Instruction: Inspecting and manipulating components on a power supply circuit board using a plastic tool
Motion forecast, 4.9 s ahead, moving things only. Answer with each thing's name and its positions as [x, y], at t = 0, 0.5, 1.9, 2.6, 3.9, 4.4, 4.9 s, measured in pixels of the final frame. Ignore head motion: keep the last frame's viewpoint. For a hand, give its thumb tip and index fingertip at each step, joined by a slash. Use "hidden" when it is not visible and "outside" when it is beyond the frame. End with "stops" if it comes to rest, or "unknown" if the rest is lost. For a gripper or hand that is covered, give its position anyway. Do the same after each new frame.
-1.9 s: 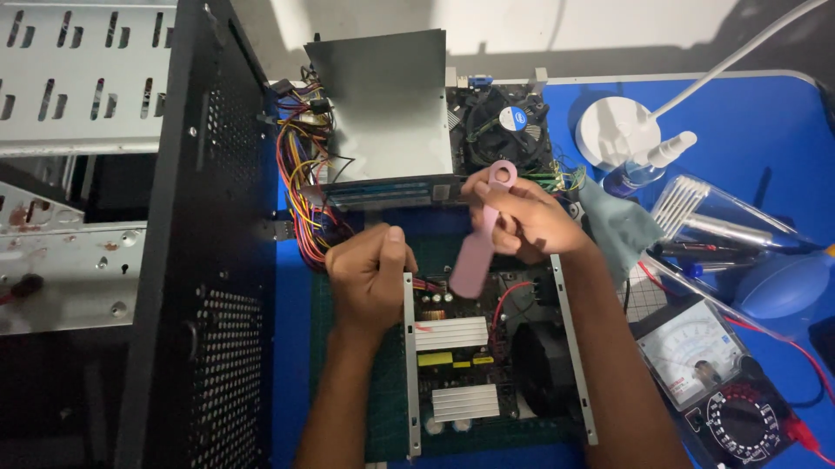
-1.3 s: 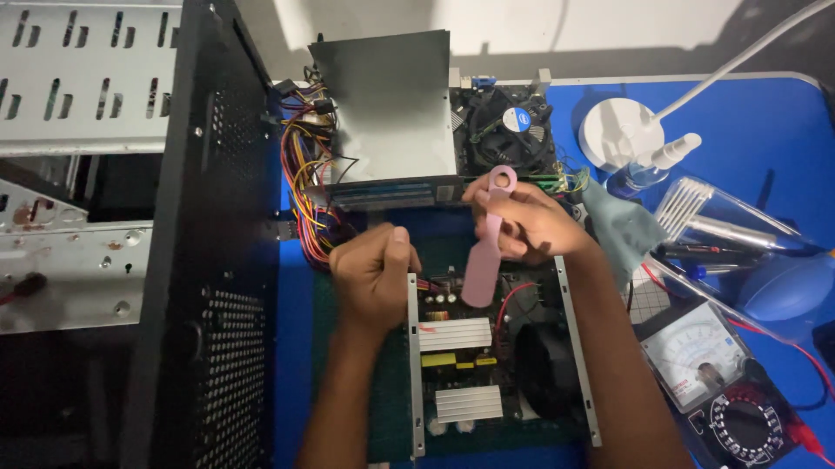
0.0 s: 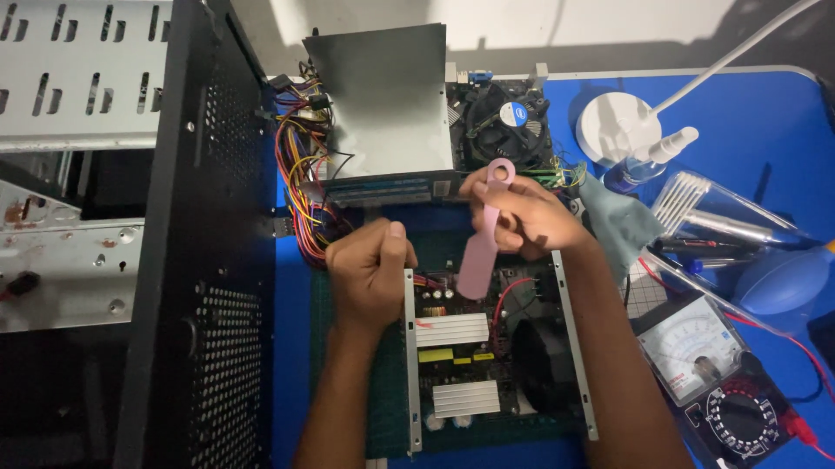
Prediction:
right hand: [483, 187]/[465, 187] [483, 184]/[466, 182] [481, 188]/[460, 192] [483, 186]/[465, 185] [477, 202]/[460, 203] [482, 190]/[467, 188] [483, 199]/[464, 191]

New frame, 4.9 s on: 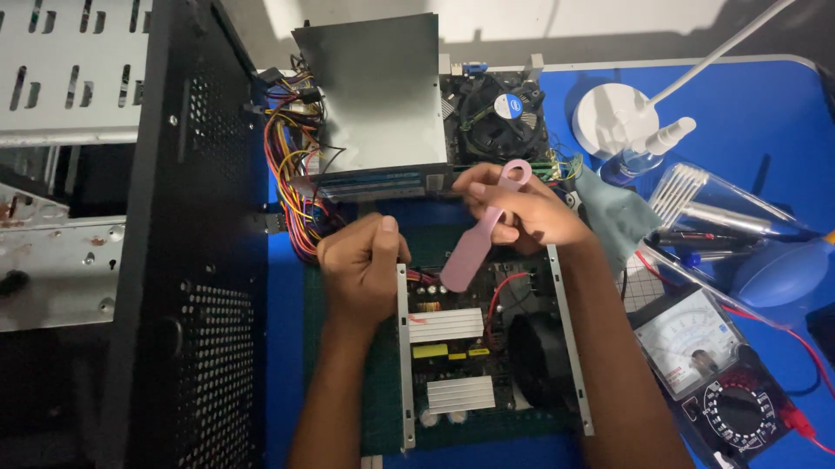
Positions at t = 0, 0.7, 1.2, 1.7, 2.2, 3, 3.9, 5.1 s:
right hand: [478, 192]/[458, 184] [474, 208]/[457, 199] [474, 205]/[466, 195] [470, 202]/[462, 194] [479, 209]/[473, 206] [488, 199]/[488, 203] [485, 210]/[481, 214] [479, 196]/[472, 194]

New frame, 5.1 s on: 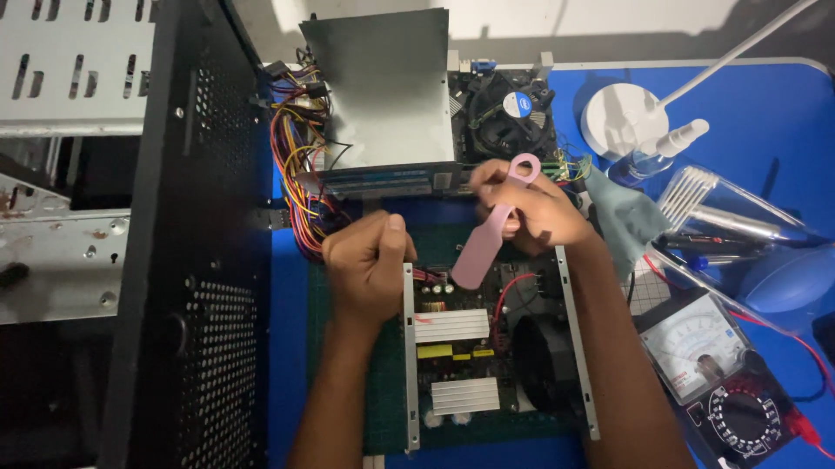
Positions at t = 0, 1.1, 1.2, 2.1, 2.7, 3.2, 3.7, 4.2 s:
right hand: [484, 195]/[477, 193] [484, 181]/[465, 185] [483, 182]/[464, 187] [478, 180]/[463, 192] stops

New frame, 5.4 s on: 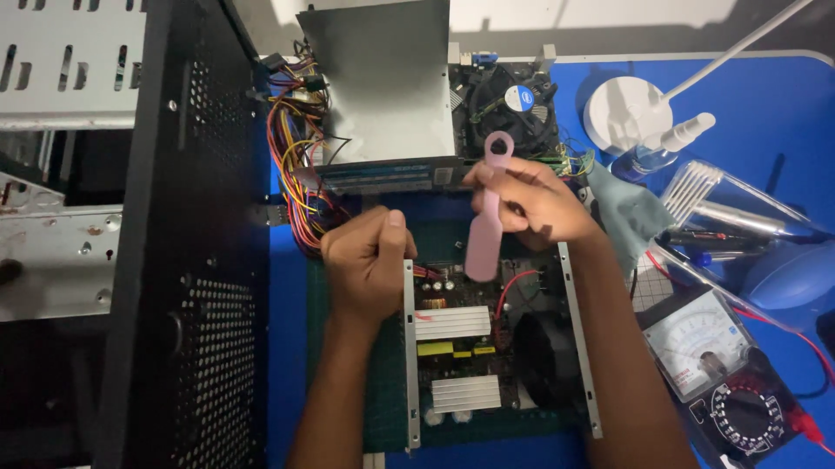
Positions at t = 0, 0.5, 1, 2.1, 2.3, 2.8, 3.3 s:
pink plastic brush: [489, 210] [491, 218] [483, 215] [480, 221] [479, 222] [477, 221] [484, 215]
left hand: [395, 206]/[411, 262] [393, 204]/[410, 261] [392, 206]/[411, 260] [397, 205]/[427, 231] [399, 204]/[427, 221] [396, 209]/[428, 200] [396, 206]/[427, 225]
right hand: [482, 169]/[471, 178] [481, 181]/[470, 190] [477, 175]/[467, 184] [474, 181]/[462, 190] [470, 185]/[462, 196] [469, 178]/[471, 198] [491, 167]/[493, 195]

